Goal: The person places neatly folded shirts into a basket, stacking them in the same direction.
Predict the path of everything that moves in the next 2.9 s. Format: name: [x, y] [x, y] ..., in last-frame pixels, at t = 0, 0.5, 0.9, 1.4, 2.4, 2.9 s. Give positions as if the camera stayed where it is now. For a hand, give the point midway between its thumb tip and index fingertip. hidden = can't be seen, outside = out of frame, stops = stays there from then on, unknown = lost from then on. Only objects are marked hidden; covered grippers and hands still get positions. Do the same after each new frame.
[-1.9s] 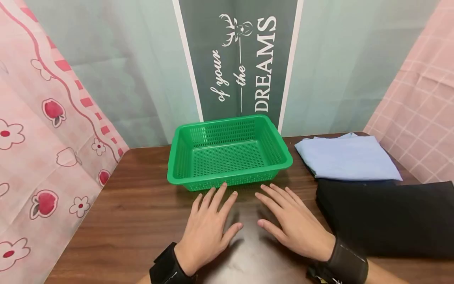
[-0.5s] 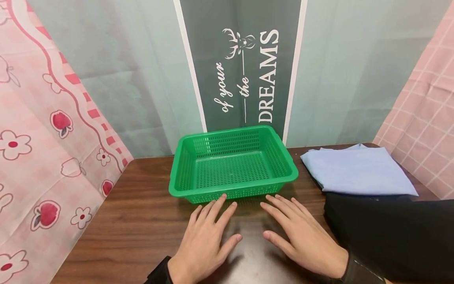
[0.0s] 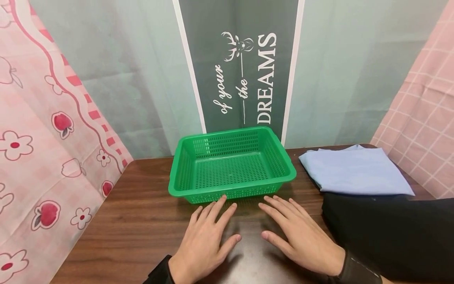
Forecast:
folded black shirt: [394, 235] [394, 235] [394, 235] [394, 235] [354, 225] [356, 225]
left hand: [242, 222] [259, 223] [273, 223] [276, 229] [313, 240] [353, 241]
right hand: [264, 221] [273, 215] [323, 204] [398, 206] [370, 220] [366, 221]

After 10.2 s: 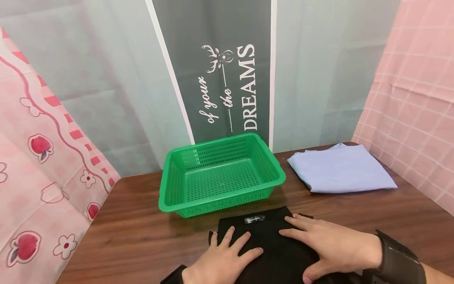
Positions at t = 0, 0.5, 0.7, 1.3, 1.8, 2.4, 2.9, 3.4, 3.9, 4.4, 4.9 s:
folded black shirt: [265, 254] [259, 250] [260, 251] [259, 249] [259, 250] [258, 250] [251, 252] [247, 249] [251, 255] [252, 265] [252, 265]
left hand: [266, 274] [252, 273] [253, 274] [252, 273] [253, 272] [249, 273] [240, 273] [236, 261] [220, 237] [222, 254] [223, 247]
right hand: [299, 258] [286, 251] [284, 253] [284, 249] [283, 249] [282, 251] [273, 252] [270, 242] [278, 233] [272, 234] [269, 232]

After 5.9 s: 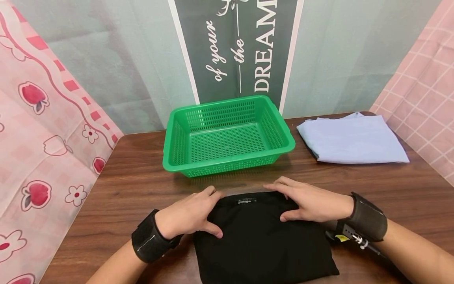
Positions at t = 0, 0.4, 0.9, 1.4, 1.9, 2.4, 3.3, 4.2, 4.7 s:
folded black shirt: [260, 237] [260, 240] [260, 244] [259, 248] [258, 248] [258, 248] [258, 248] [242, 178] [237, 128]
left hand: [228, 220] [226, 224] [226, 229] [227, 231] [225, 234] [226, 235] [222, 234] [203, 175] [195, 124]
right hand: [276, 204] [278, 210] [282, 217] [283, 224] [282, 226] [283, 227] [279, 222] [269, 158] [269, 103]

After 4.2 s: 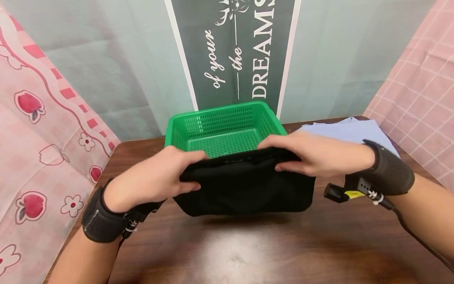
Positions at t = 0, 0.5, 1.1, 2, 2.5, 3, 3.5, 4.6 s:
folded black shirt: [245, 183] [239, 133] [235, 150] [230, 171] [231, 169] [231, 162] stops
left hand: [205, 181] [197, 131] [204, 143] [202, 173] [203, 169] [207, 151] [209, 148] [211, 142]
right hand: [271, 163] [270, 109] [257, 126] [257, 163] [257, 157] [256, 146] [253, 142] [250, 141]

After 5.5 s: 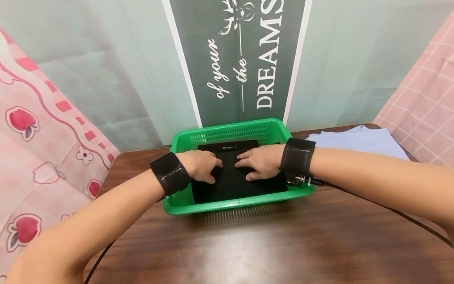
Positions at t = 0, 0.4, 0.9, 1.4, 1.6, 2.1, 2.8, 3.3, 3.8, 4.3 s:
left hand: [222, 174] [221, 173] [219, 158] [234, 208] [243, 210] [272, 229] [374, 209] [360, 192] [363, 196] [366, 199]
right hand: [247, 172] [256, 163] [285, 136] [353, 151] [360, 155] [362, 152] [364, 152] [364, 154] [367, 158] [373, 167]

